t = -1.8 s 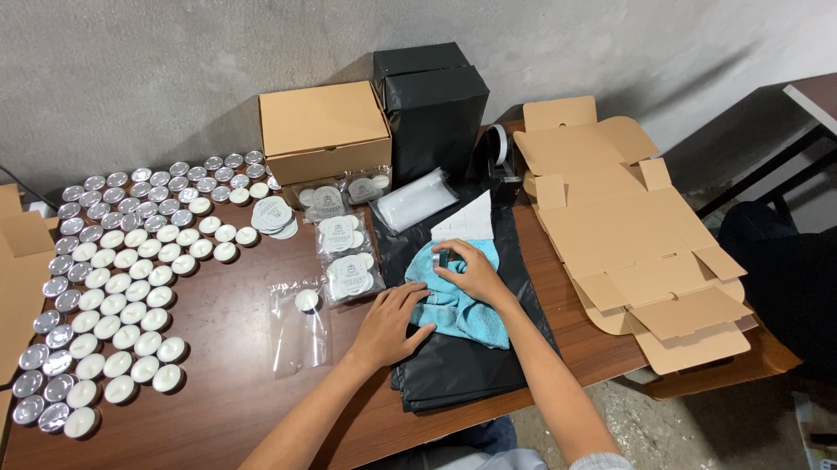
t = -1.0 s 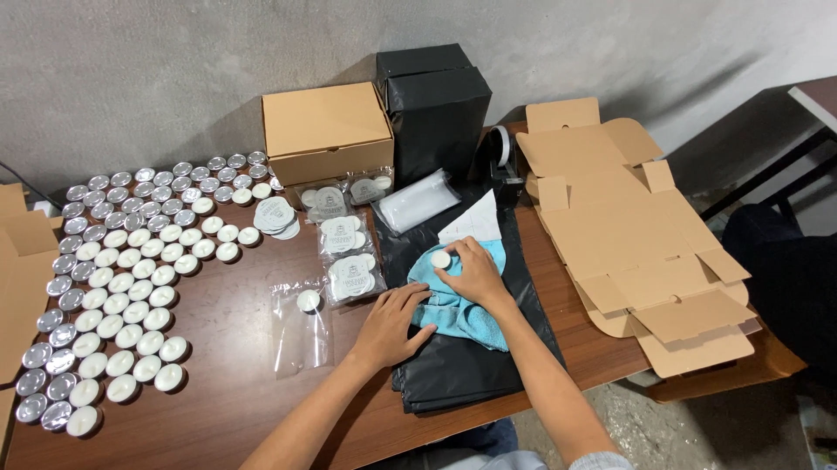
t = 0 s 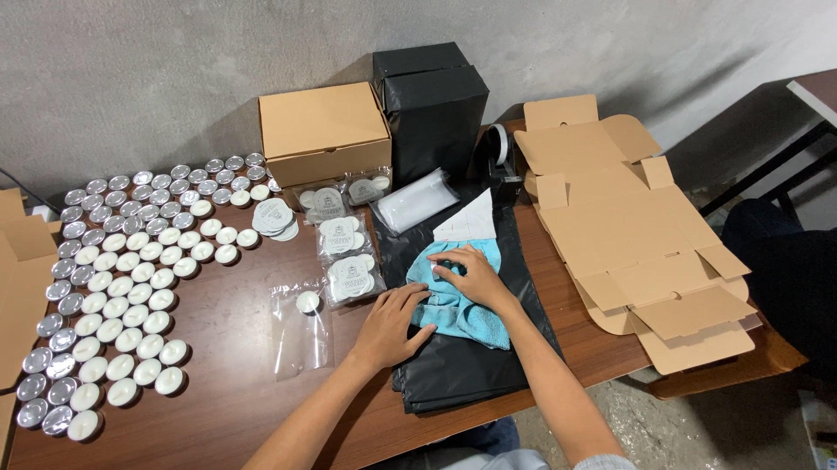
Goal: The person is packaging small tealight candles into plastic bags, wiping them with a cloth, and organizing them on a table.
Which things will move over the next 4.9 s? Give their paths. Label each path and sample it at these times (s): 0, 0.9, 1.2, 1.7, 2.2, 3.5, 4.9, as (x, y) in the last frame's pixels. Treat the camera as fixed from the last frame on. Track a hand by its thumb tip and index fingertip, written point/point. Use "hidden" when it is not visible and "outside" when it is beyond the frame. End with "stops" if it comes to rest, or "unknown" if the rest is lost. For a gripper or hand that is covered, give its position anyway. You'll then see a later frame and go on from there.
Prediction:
right hand: (432, 267)/(426, 258) (433, 268)/(434, 255) (431, 269)/(430, 260) (441, 268)/(441, 246) (436, 268)/(437, 249) (429, 274)/(427, 255) (428, 270)/(421, 264)

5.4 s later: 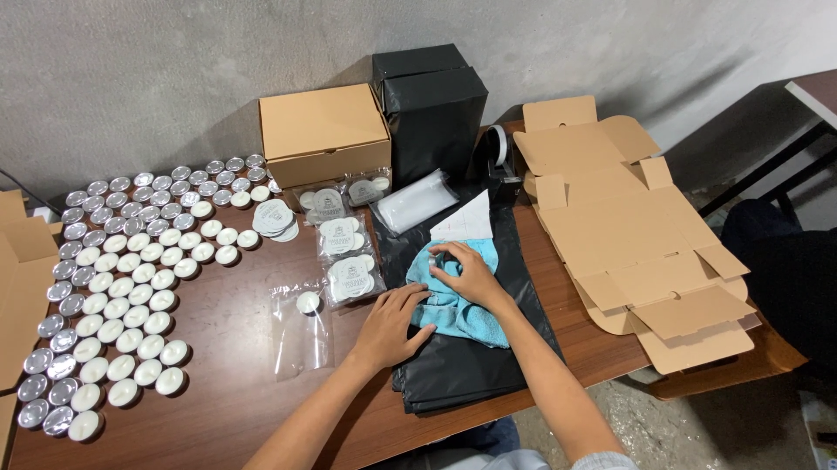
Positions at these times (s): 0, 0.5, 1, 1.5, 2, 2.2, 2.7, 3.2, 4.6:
white tealight candle: (434, 261) (435, 260) (434, 265) (438, 259) (437, 255) (406, 286) (310, 366) (308, 379) (303, 353)
left hand: (434, 325)/(430, 295) (434, 325)/(430, 296) (434, 326)/(430, 296) (434, 325)/(430, 295) (393, 347)/(388, 328) (303, 391)/(286, 339) (295, 386)/(288, 368) (293, 365)/(289, 366) (289, 370)/(286, 362)
right hand: (429, 269)/(428, 254) (430, 269)/(431, 252) (432, 275)/(436, 256) (433, 269)/(438, 253) (435, 267)/(438, 247) (412, 298)/(408, 273) (321, 377)/(321, 354) (320, 387)/(312, 361) (315, 363)/(329, 354)

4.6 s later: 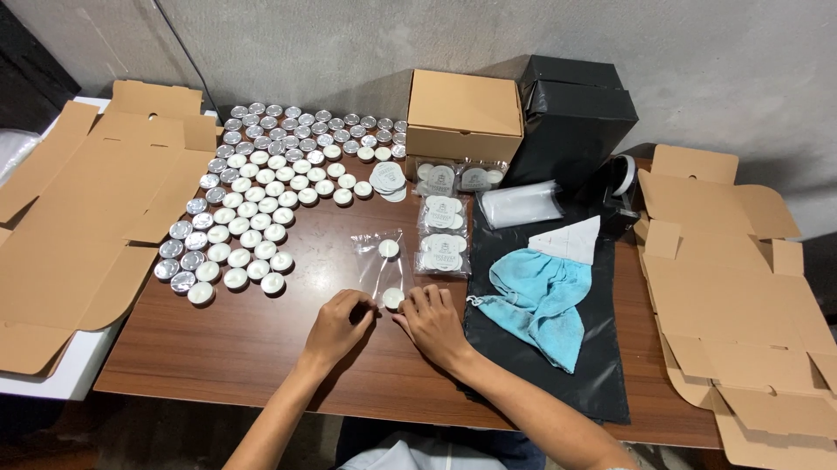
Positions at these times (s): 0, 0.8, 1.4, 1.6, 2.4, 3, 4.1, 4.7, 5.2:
white tealight candle: (394, 299) (384, 287) (375, 267) stops
white tealight candle: (281, 262) (281, 262) (281, 262) (281, 262) (281, 262) (281, 262) (281, 262) (315, 264) (443, 256)
clear plastic bag with tealight: (382, 270) (388, 292) (390, 290) (389, 293) (386, 291) stops
left hand: (371, 310)/(372, 302) (374, 336)/(387, 331) (378, 337)/(386, 332) (374, 333)/(385, 327) (372, 330)/(378, 325) (370, 328)/(377, 322) (332, 285)/(327, 269) (324, 271)/(322, 261) (461, 269)/(461, 231)
right hand: (394, 314)/(408, 310) (400, 307)/(405, 300) (385, 300)/(386, 293) (393, 297)/(403, 291) (384, 304)/(382, 272) (385, 308)/(401, 282) (393, 302)/(402, 266) (442, 264)/(453, 238) (572, 267)/(576, 262)

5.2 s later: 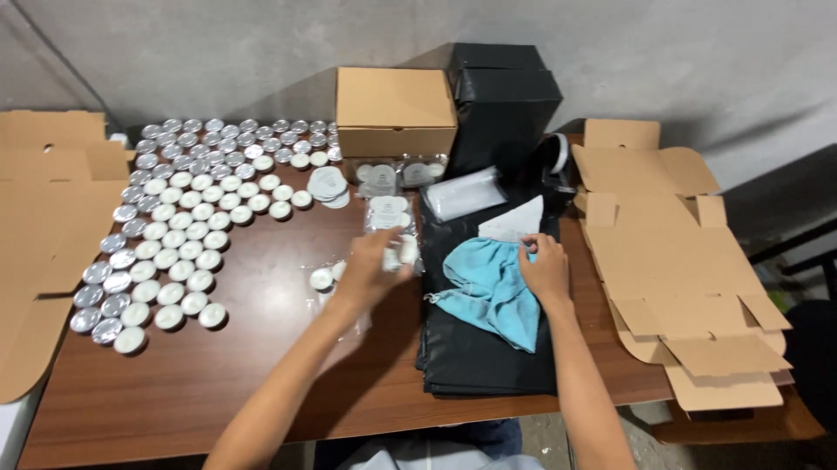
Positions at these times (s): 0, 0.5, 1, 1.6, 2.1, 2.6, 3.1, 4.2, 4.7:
white tealight candle: (391, 258) (474, 263) (480, 250) (475, 254) (483, 249) stops
left hand: (411, 269)/(404, 231) (476, 306)/(470, 277) (474, 319)/(469, 287) stops
right hand: (521, 248)/(524, 243) (495, 248)/(503, 241) (470, 257)/(479, 246) (466, 261)/(477, 250) (471, 257)/(484, 249) (475, 259)/(480, 242) (471, 267)/(473, 247) (471, 262)/(476, 247) (477, 268)/(477, 246)

